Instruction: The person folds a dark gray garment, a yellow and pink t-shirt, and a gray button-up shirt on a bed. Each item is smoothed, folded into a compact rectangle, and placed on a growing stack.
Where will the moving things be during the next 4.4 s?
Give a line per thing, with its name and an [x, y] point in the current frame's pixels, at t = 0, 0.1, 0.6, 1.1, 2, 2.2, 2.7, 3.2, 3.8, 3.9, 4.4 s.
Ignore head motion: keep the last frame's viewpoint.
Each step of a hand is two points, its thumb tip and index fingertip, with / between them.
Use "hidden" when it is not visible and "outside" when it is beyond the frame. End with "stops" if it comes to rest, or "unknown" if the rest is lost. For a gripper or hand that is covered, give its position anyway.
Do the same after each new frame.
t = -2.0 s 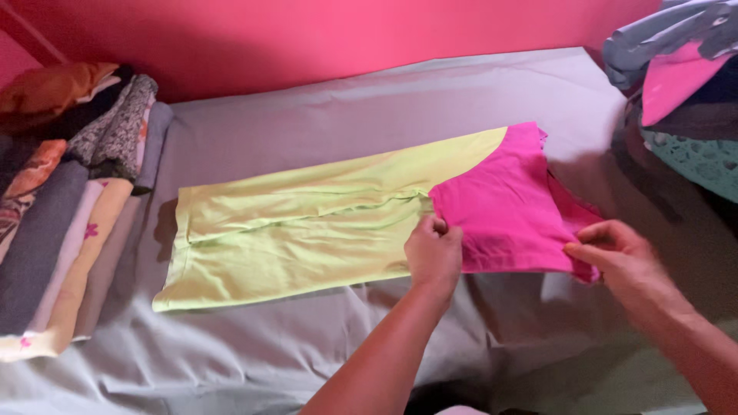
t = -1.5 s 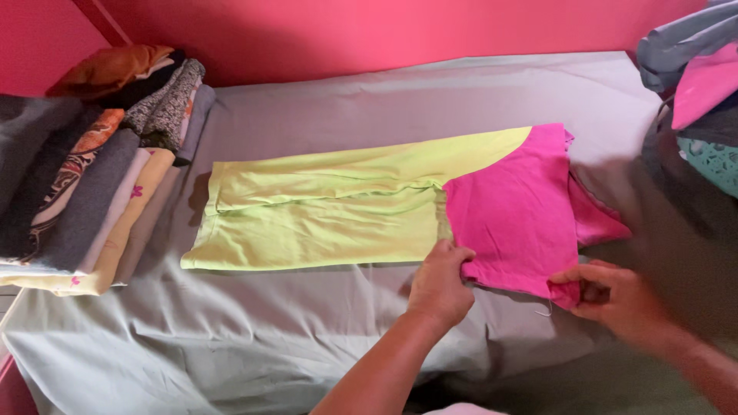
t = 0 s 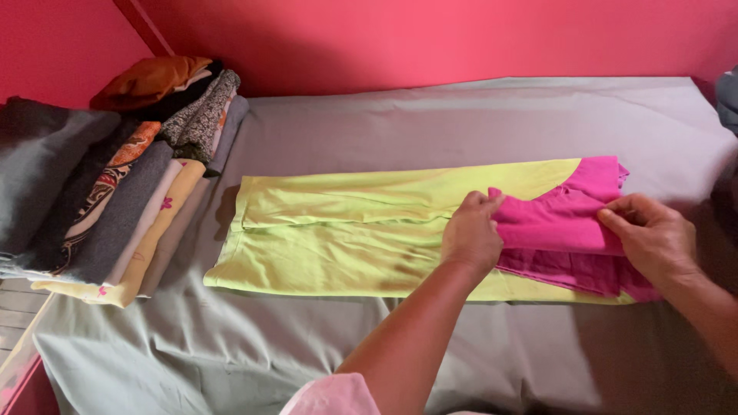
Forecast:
yellow and pink t-shirt: [427, 231] [426, 229] [427, 226] [430, 227] [430, 227] [430, 227] [411, 222] [418, 220] [428, 220] [436, 216] [489, 219]
left hand: [490, 225]/[500, 200] [487, 226]/[496, 197] [515, 238]/[517, 200] [517, 243]/[511, 203] [400, 276]/[393, 235] [321, 249]/[318, 216] [258, 227]/[270, 219] [261, 221]/[228, 205] [263, 212]/[257, 209] [278, 192]/[275, 184] [399, 209]/[389, 175]
right hand: [597, 219]/[603, 216] [596, 218]/[603, 214] [581, 199]/[591, 180] [534, 213]/[554, 177] [528, 230]/[547, 192] [511, 213]/[535, 183] [361, 215]/[381, 178] [341, 234]/[353, 196] [333, 239]/[346, 199] [346, 208]/[360, 184] [455, 186]/[440, 199]

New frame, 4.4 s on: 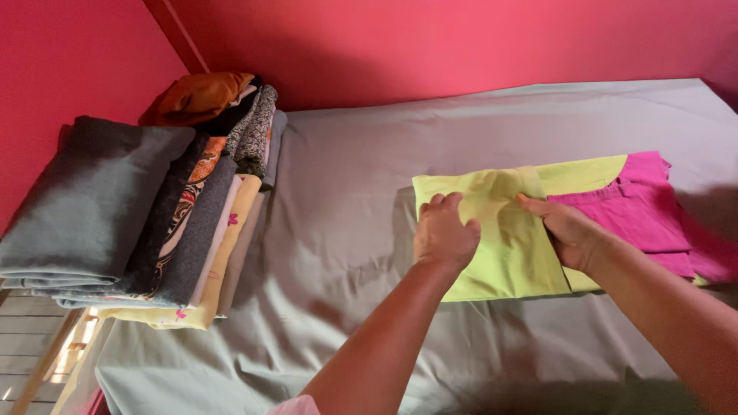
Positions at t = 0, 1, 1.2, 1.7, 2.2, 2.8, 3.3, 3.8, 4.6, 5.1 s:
yellow and pink t-shirt: [542, 228] [578, 229] [577, 231] [565, 231] [574, 231] [481, 184] [480, 185] [487, 242] [498, 224] [488, 201]
left hand: [477, 221]/[459, 191] [514, 269]/[504, 219] [512, 260]/[501, 209] [517, 227]/[475, 181] [475, 176]/[454, 174] [400, 218]/[385, 216] [397, 235]/[408, 207] [427, 325]/[440, 319] [447, 195]/[439, 204] [434, 168]/[428, 171]
right hand: [519, 198]/[502, 211] [644, 221]/[640, 204] [652, 217]/[670, 192] [629, 249]/[644, 215] [636, 186]/[654, 184] [496, 197]/[501, 169] [520, 264]/[510, 256] [585, 334]/[560, 321] [559, 215]/[545, 217] [540, 174]/[536, 181]

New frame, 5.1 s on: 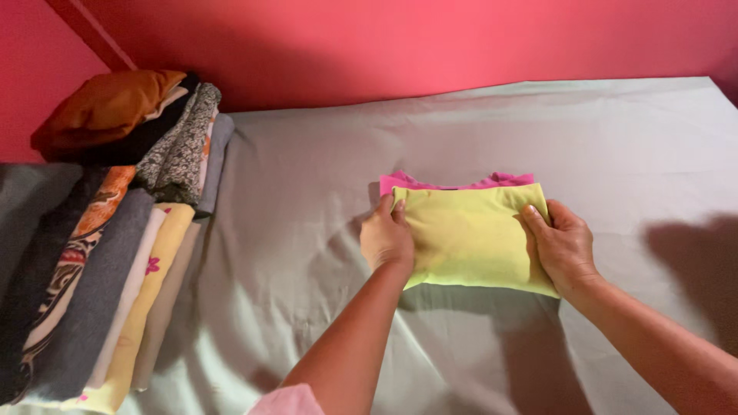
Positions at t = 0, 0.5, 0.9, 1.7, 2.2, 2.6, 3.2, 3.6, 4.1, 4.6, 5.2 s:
yellow and pink t-shirt: [467, 233] [469, 232] [468, 235] [466, 231] [469, 234] [469, 234] [469, 234] [469, 234] [473, 238] [465, 243] [500, 282]
left hand: [402, 198]/[397, 199] [399, 188]/[396, 190] [398, 190]/[392, 188] [397, 186]/[388, 183] [438, 192]/[434, 169] [448, 208]/[430, 179] [478, 211]/[458, 185] [428, 252]/[405, 219] [416, 279]/[384, 256] [404, 280]/[395, 275] [507, 364]/[500, 357]
right hand: [528, 208]/[524, 214] [528, 198]/[530, 209] [529, 199]/[533, 207] [500, 193]/[522, 177] [439, 225]/[441, 190] [501, 206]/[514, 177] [487, 243]/[495, 211] [508, 256]/[521, 220] [537, 276]/[562, 235] [562, 321]/[592, 276] [601, 316]/[570, 313]

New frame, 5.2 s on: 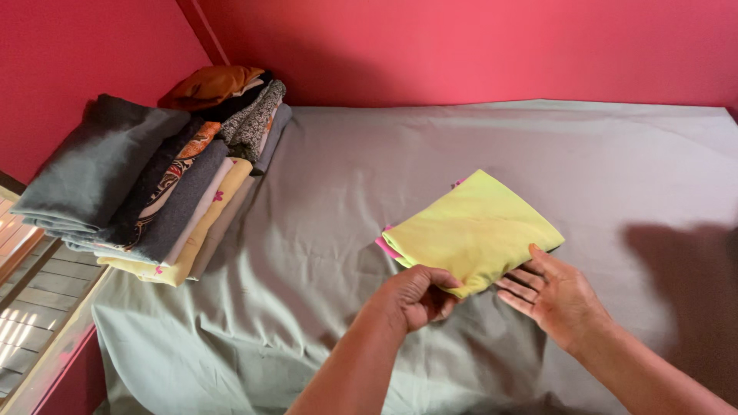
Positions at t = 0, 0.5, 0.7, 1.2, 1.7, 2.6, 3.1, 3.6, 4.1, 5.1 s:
yellow and pink t-shirt: [473, 234] [456, 240] [409, 233] [252, 159] [69, 155] [107, 158] [100, 160] [102, 159] [102, 155] [85, 151]
left hand: [457, 279]/[454, 276] [422, 273]/[426, 268] [364, 239]/[374, 239] [201, 177]/[201, 154] [54, 184]/[36, 170] [142, 122]/[138, 116] [136, 126]/[135, 120] [137, 118]/[120, 108] [147, 124]/[140, 117] [410, 262]/[412, 239]
right hand: [535, 248]/[522, 256] [482, 236]/[477, 230] [436, 225]/[435, 219] [271, 123]/[277, 129] [109, 110]/[112, 110] [129, 112]/[142, 87] [103, 118]/[121, 117] [110, 108]/[129, 105] [137, 114]/[156, 116] [426, 274]/[423, 238]

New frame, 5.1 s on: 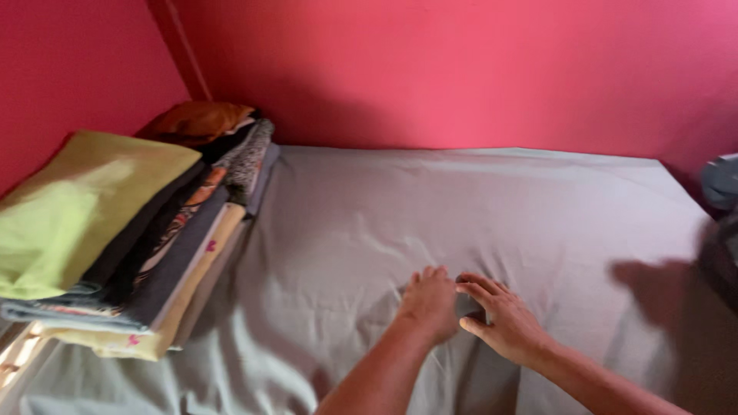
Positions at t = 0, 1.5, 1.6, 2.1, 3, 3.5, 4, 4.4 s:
gray button-up shirt with white piping: [721, 182] outside outside outside [686, 181] [639, 214] [524, 231] [455, 242]
bright pink garment: hidden outside outside outside outside outside [728, 186] [660, 210]
left hand: [449, 311]/[446, 287] outside outside outside [432, 224]/[419, 228] [543, 264]/[530, 246] [370, 257]/[369, 249] [400, 284]/[402, 266]
right hand: [467, 322]/[457, 285] outside outside [736, 374]/outside [733, 358]/outside [731, 337]/outside [661, 279]/[670, 233] [612, 294]/[621, 263]

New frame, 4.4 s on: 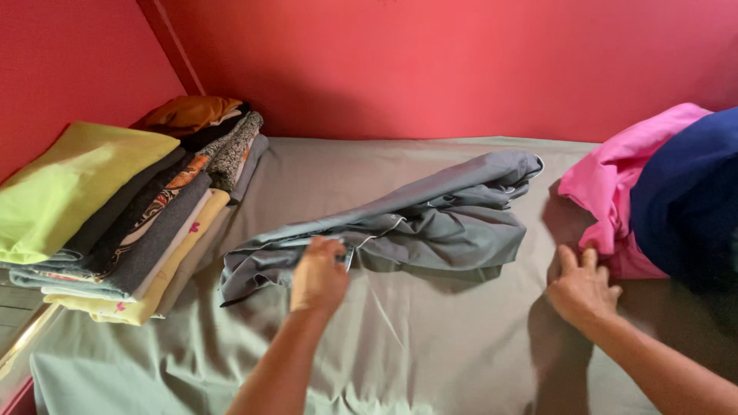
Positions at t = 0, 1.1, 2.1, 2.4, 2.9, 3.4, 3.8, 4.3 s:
gray button-up shirt with white piping: [398, 225] [379, 233] [375, 251] [373, 252] [367, 249] [400, 203] [387, 269] [420, 120]
left hand: [338, 261]/[340, 245] [429, 264]/[422, 251] [345, 221]/[346, 225] [360, 246]/[350, 234] [393, 205]/[397, 197] [272, 157]/[282, 145] [302, 283]/[305, 231] [278, 74]/[289, 52]
right hand: [557, 280]/[569, 249] [441, 297]/[434, 280] [462, 291]/[458, 280] [463, 249]/[465, 236] [421, 243]/[436, 212] [522, 164]/[511, 148] [480, 301]/[480, 263] [572, 133]/[589, 109]

